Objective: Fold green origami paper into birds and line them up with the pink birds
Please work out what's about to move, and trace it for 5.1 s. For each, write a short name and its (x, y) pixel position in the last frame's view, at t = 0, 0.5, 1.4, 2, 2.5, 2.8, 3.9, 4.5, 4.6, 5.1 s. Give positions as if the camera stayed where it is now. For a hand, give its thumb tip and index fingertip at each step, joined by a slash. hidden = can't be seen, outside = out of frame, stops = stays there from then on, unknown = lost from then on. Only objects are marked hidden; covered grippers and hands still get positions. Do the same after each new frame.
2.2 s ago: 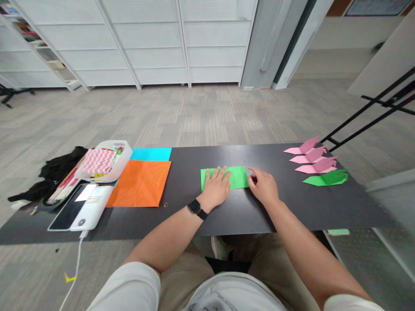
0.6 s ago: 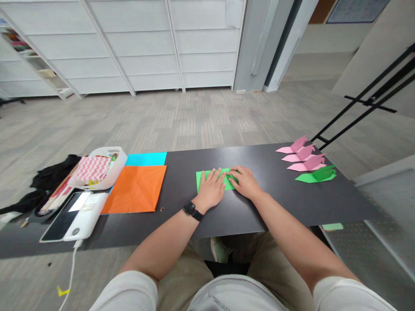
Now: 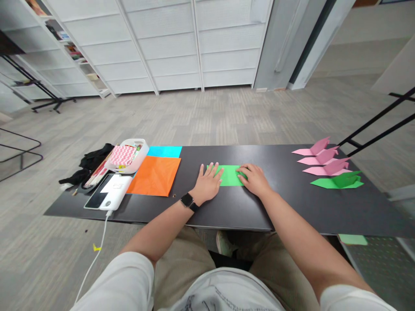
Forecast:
green origami paper sheet: (228, 175) (227, 175) (230, 175) (230, 173) (229, 173) (226, 169) (225, 163) (225, 166) stops
left hand: (220, 181)/(223, 170) (204, 172)/(206, 162) (233, 181)/(235, 170) (223, 170)/(224, 170) (222, 174)/(224, 170) (217, 170)/(221, 167) (228, 175)/(228, 169) (218, 170)/(219, 168) (217, 171)/(220, 169) (220, 173)/(222, 174)
right hand: (239, 176)/(236, 172) (239, 175)/(236, 172) (256, 166)/(254, 162) (250, 151)/(247, 151) (246, 157)/(246, 156) (241, 158)/(242, 157) (227, 164)/(233, 152) (239, 166)/(232, 149) (239, 166)/(232, 150) (227, 174)/(224, 160)

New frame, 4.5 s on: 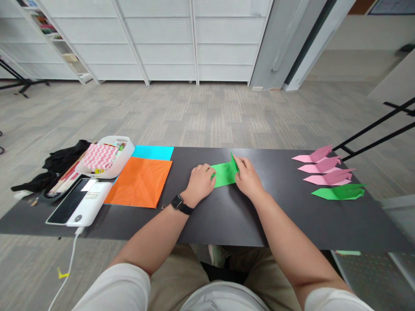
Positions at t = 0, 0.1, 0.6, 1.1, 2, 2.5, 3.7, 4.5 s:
left hand: (215, 178)/(216, 176) (214, 179)/(217, 176) (217, 182)/(220, 182) (212, 176)/(217, 175) (217, 180)/(217, 178) (216, 182)/(217, 180) (217, 183)/(216, 181) (224, 189)/(227, 182)
right hand: (239, 174)/(232, 155) (239, 174)/(232, 156) (225, 183)/(223, 166) (225, 182)/(221, 173) (220, 183)/(217, 174) (220, 185)/(217, 175) (236, 177)/(233, 172) (234, 171)/(232, 167)

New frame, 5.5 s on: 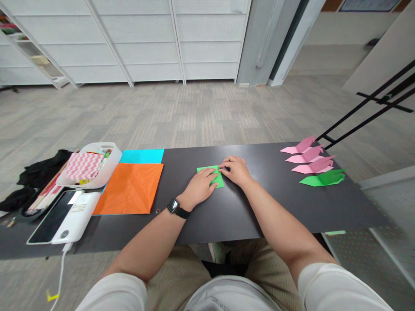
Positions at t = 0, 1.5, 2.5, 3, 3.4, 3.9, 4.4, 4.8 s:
green origami paper sheet: (211, 176) (211, 178) (212, 178) (212, 172) (213, 161) (214, 160) (201, 164) (207, 160)
left hand: (217, 184)/(220, 176) (221, 190)/(217, 178) (223, 193)/(220, 176) (218, 179)/(216, 172) (213, 172)/(211, 164) (202, 164)/(205, 161) (198, 164)/(203, 159) (210, 175)/(214, 167)
right hand: (220, 170)/(219, 169) (219, 178)/(221, 156) (229, 166)/(222, 158) (224, 173)/(217, 172) (224, 164)/(220, 164) (226, 161)/(223, 160) (227, 165)/(222, 151) (227, 167)/(221, 150)

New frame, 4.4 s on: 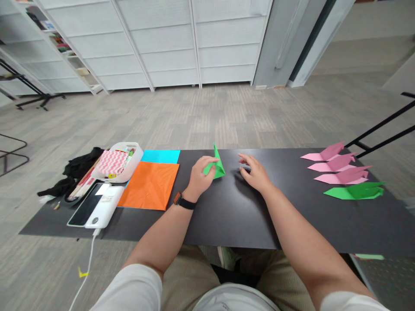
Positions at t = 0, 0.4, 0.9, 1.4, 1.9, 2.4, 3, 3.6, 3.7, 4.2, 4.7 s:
green origami paper sheet: (215, 167) (222, 163) (221, 167) (223, 171) (224, 173) stops
left hand: (213, 166)/(218, 162) (224, 177)/(228, 170) (220, 177)/(225, 172) (220, 181)/(227, 178) (222, 183)/(229, 179) (224, 184)/(228, 180) (229, 184)/(227, 180) (228, 187)/(226, 180) (229, 187)/(226, 179) (228, 187)/(229, 180) (228, 185)/(228, 176)
right hand: (242, 169)/(237, 154) (241, 170)/(236, 153) (241, 172)/(234, 171) (244, 176)/(235, 177) (243, 176)/(237, 175) (240, 174)/(236, 170) (238, 173)/(235, 166) (237, 173)/(235, 165) (237, 173)/(235, 165) (237, 171)/(235, 163) (243, 166)/(243, 157)

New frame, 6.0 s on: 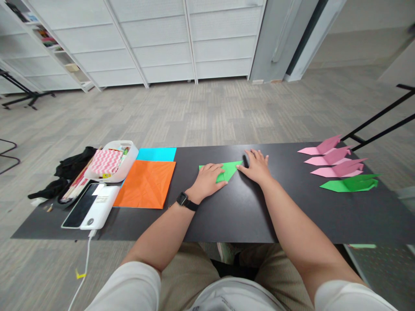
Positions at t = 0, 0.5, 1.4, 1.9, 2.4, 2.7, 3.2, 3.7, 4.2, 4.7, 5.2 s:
green origami paper sheet: (224, 172) (224, 172) (224, 172) (226, 174) (225, 167) (228, 157) (228, 169) (237, 174) (232, 175) (229, 171) (235, 172)
left hand: (226, 183)/(226, 173) (226, 183)/(226, 173) (223, 178)/(226, 172) (222, 179)/(228, 174) (228, 177)/(224, 170) (220, 167)/(219, 169) (222, 165)/(222, 155) (222, 171)/(228, 166) (223, 175)/(231, 163) (213, 171)/(224, 161) (216, 168)/(224, 160)
right hand: (239, 165)/(246, 151) (247, 158)/(248, 152) (232, 175)/(232, 172) (237, 168)/(234, 160) (242, 161)/(241, 161) (249, 158)/(247, 149) (239, 161)/(240, 159) (237, 162)/(238, 162) (245, 151)/(235, 157) (240, 164)/(239, 153) (244, 168)/(239, 155)

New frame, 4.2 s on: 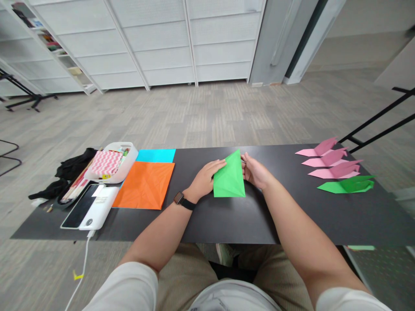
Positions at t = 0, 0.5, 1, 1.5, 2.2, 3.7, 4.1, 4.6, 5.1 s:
green origami paper sheet: (230, 176) (227, 172) (233, 173) (230, 176) (224, 174) (217, 165) (219, 169) (223, 173) (224, 173)
left hand: (221, 176)/(229, 165) (211, 172)/(222, 163) (214, 170)/(222, 162) (205, 171)/(213, 160) (215, 174)/(217, 169) (222, 177)/(222, 173) (224, 179)/(223, 178) (225, 183)/(224, 166) (224, 184)/(226, 167)
right hand: (242, 152)/(233, 159) (238, 166)/(237, 155) (242, 169)/(237, 156) (240, 175)/(236, 161) (241, 171)/(237, 157) (239, 169)/(233, 169) (239, 169)/(234, 168) (239, 168)/(236, 165) (237, 168)/(235, 162)

